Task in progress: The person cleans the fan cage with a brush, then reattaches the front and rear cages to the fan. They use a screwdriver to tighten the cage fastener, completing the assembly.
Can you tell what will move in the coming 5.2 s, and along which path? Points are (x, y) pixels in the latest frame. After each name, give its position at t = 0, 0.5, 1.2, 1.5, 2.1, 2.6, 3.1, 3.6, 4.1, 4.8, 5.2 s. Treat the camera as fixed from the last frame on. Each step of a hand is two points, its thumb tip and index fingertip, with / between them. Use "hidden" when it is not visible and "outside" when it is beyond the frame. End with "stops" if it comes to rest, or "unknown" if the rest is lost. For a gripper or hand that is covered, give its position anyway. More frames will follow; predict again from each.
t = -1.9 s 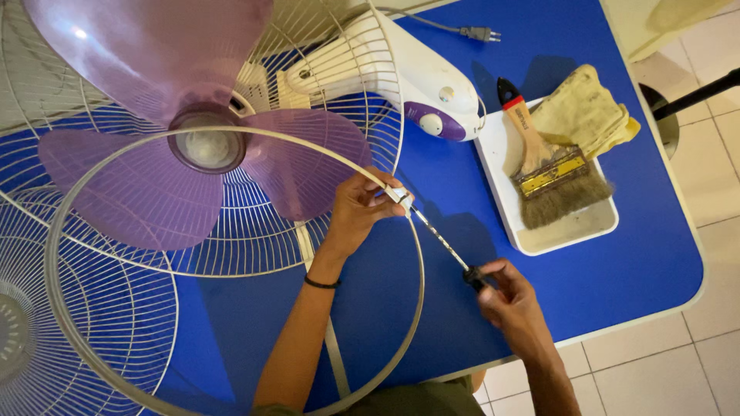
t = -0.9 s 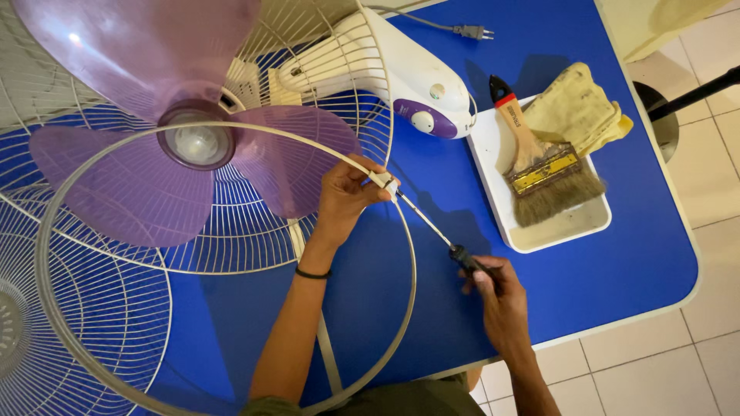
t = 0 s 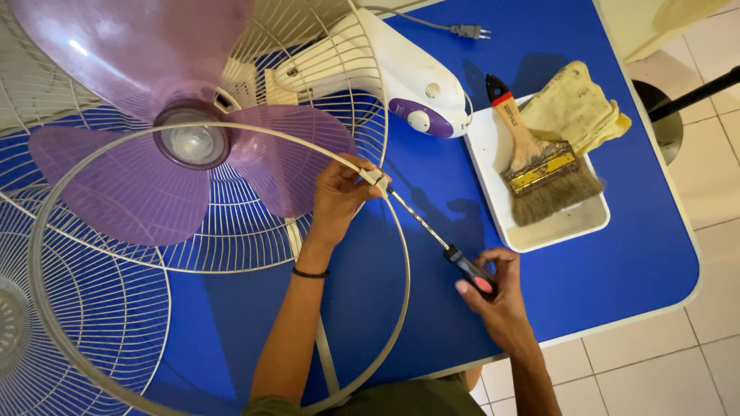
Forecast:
left hand: (382, 190)/(371, 168) (387, 194)/(377, 170) (388, 196)/(379, 172) (392, 197)/(386, 166) (392, 199)/(387, 171) (385, 194)/(377, 169) stops
right hand: (464, 278)/(478, 257) (470, 273)/(468, 258) (451, 280)/(467, 259) (467, 271)/(464, 266) (459, 274)/(471, 260) (476, 263)/(461, 263) (472, 270)/(481, 257) (469, 270)/(474, 259) (482, 259)/(464, 261) (469, 263)/(460, 258) (455, 264)/(468, 249)

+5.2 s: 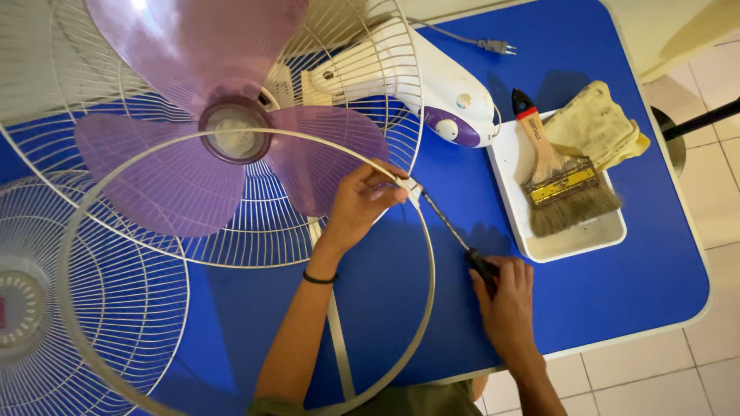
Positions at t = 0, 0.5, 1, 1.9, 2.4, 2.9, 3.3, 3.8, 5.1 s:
grey fan cage retaining ring: (245, 277) (249, 293) (237, 289) (228, 294) (257, 287) (256, 273) (226, 165) (199, 87) (205, 73)
screwdriver with black and red handle: (465, 245) (458, 233) hidden hidden hidden (448, 215) stops
left hand: (405, 195)/(403, 177) (400, 210)/(409, 197) (393, 215)/(402, 202) (380, 213)/(385, 197) (135, 247)/(106, 223) (54, 302)/(48, 268) outside outside outside
right hand: (474, 275)/(488, 260) (451, 251)/(464, 230) (410, 239)/(416, 216) (399, 214)/(395, 208) (410, 196)/(408, 192) (431, 181)/(425, 178) (452, 101)/(445, 98) (427, 1)/outside outside

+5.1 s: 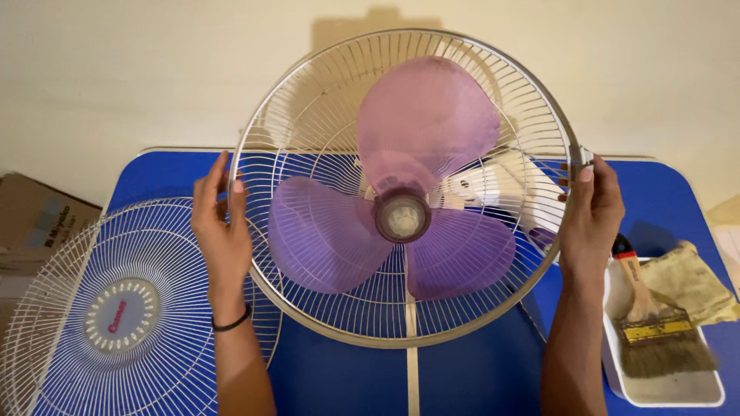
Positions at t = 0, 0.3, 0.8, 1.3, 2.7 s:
left hand: (240, 182)/(226, 154) (237, 195)/(219, 165) (238, 213)/(221, 183) (244, 232)/(227, 203) (246, 245)/(239, 219)
right hand: (585, 168)/(579, 156) (585, 169)/(584, 150) (587, 176)/(586, 153) (587, 210)/(566, 189) (566, 245)/(552, 215)

